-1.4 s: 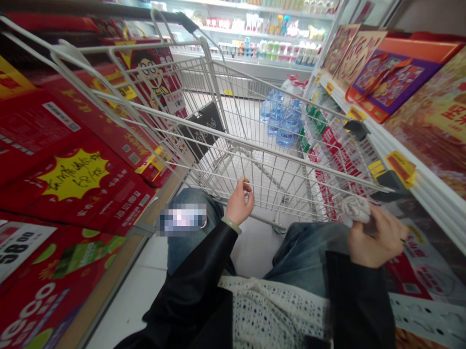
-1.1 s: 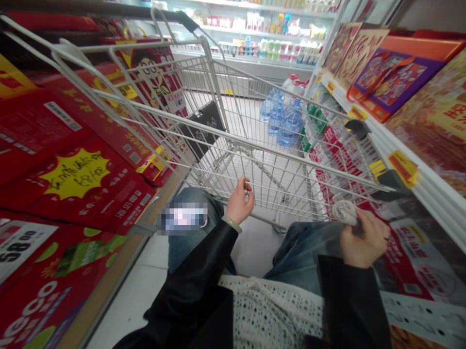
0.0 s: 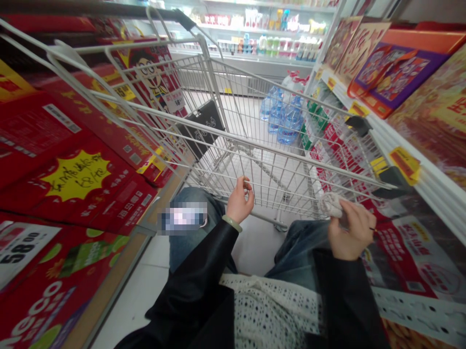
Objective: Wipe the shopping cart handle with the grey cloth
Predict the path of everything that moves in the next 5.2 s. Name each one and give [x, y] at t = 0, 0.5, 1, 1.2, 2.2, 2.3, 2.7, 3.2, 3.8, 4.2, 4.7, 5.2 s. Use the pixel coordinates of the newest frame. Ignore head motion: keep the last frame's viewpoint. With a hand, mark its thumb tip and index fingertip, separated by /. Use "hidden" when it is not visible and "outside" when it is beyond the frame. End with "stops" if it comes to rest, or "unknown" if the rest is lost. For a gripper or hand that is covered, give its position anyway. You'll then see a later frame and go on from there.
grey cloth: [332, 206] [328, 201] [322, 198] [331, 195] [324, 192] [321, 195] [332, 188] [318, 184] [315, 181] [312, 178] [307, 180] [298, 184]
right hand: [339, 212]/[340, 202] [335, 209]/[336, 197] [331, 206]/[330, 194] [335, 206]/[335, 193] [329, 202]/[330, 191] [327, 203]/[326, 191] [336, 198]/[339, 185] [327, 196]/[327, 181] [324, 193]/[320, 177] [326, 193]/[319, 175] [320, 193]/[311, 176] [310, 194]/[299, 176]

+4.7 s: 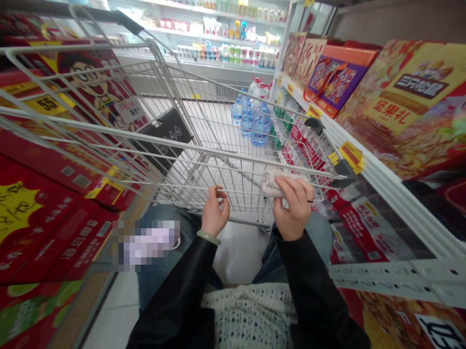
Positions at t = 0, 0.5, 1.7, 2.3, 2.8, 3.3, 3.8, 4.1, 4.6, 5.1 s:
grey cloth: [274, 183] [266, 187] [252, 178] [242, 192] [247, 191] [256, 192] [259, 195] [264, 195] [273, 193] [277, 195]
right hand: [287, 193]/[276, 179] [279, 196]/[266, 180] [265, 187]/[251, 173] [255, 201]/[242, 187] [260, 200]/[248, 187] [266, 200]/[256, 186] [271, 203]/[260, 189] [277, 203]/[267, 189] [284, 203]/[276, 188] [286, 204]/[280, 190]

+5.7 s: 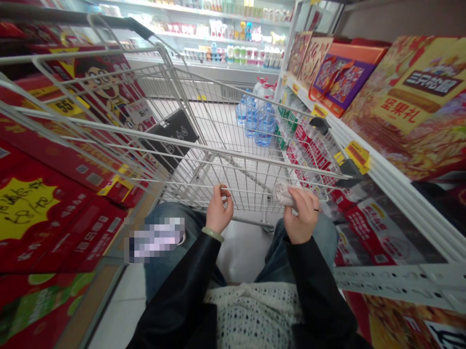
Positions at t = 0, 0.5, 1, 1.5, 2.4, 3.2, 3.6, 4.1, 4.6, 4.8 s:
grey cloth: [284, 195] [287, 198] [293, 199] [295, 202] [302, 201] [301, 203] [301, 208] [295, 209] [292, 210] [287, 211]
right hand: [294, 205]/[288, 191] [295, 206]/[290, 194] [301, 206]/[296, 195] [302, 207]/[298, 196] [308, 207]/[306, 197] [308, 212]/[307, 200] [305, 216]/[302, 204] [302, 218]/[298, 206] [297, 219]/[295, 207] [294, 219]/[290, 207]

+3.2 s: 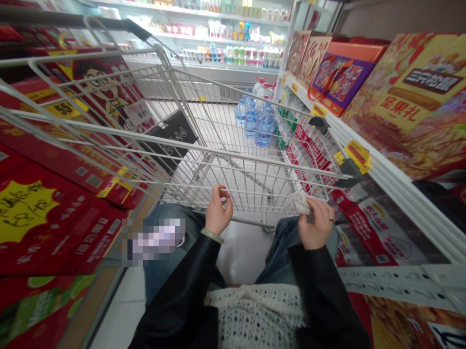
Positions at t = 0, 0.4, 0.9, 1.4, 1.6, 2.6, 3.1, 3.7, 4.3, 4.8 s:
grey cloth: [301, 204] [301, 208] [296, 209] [292, 211] [287, 211] [281, 210] [275, 211] [273, 210] [271, 207] [267, 207]
right hand: [309, 212]/[307, 201] [305, 216]/[302, 205] [302, 218]/[298, 206] [297, 219]/[295, 207] [294, 219]/[290, 207] [288, 217]/[284, 206] [283, 218]/[277, 206] [279, 218]/[275, 206] [276, 215]/[273, 203] [272, 214]/[268, 203]

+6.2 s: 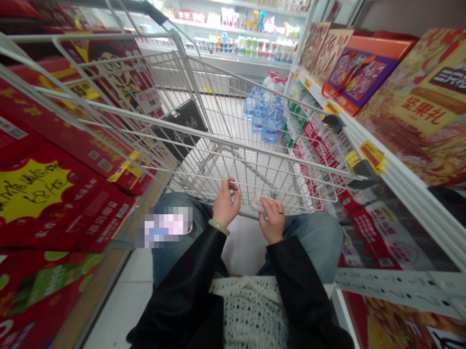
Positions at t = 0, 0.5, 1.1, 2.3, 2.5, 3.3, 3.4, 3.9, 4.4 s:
grey cloth: [258, 205] [254, 203] [250, 204] [248, 203] [247, 202] [250, 201] [250, 197] [251, 192] [248, 187]
right hand: [266, 210]/[261, 198] [262, 209]/[256, 197] [258, 209]/[250, 197] [257, 207]/[249, 197] [255, 207]/[248, 196] [257, 205]/[250, 194] [258, 204]/[251, 192] [258, 197]/[253, 186] [257, 193]/[250, 179]

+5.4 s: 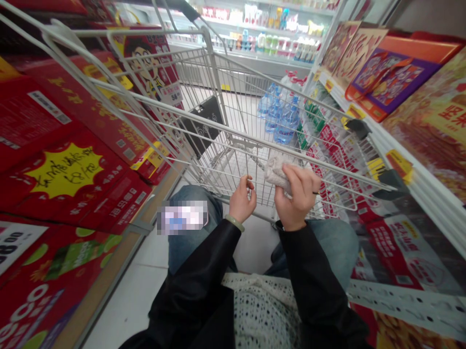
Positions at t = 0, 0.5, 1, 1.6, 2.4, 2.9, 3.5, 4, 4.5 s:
grey cloth: [277, 172] [277, 164] [272, 176] [275, 185] [290, 193] [293, 189] [291, 184] stops
wire shopping cart: [234, 139] [235, 139] [234, 139] [236, 140] [247, 143] [255, 143] stops
left hand: [254, 192]/[253, 179] [253, 192]/[253, 180] [253, 192]/[253, 179] [258, 193]/[257, 177] [278, 205]/[275, 183] [243, 193]/[235, 171] [239, 189]/[235, 168] [242, 192]/[244, 186] [244, 194]/[246, 191]
right hand: [287, 183]/[282, 167] [288, 174]/[285, 158] [282, 184]/[277, 168] [282, 191]/[277, 178] [294, 200]/[295, 187] [294, 194]/[296, 182] [295, 192]/[293, 178] stops

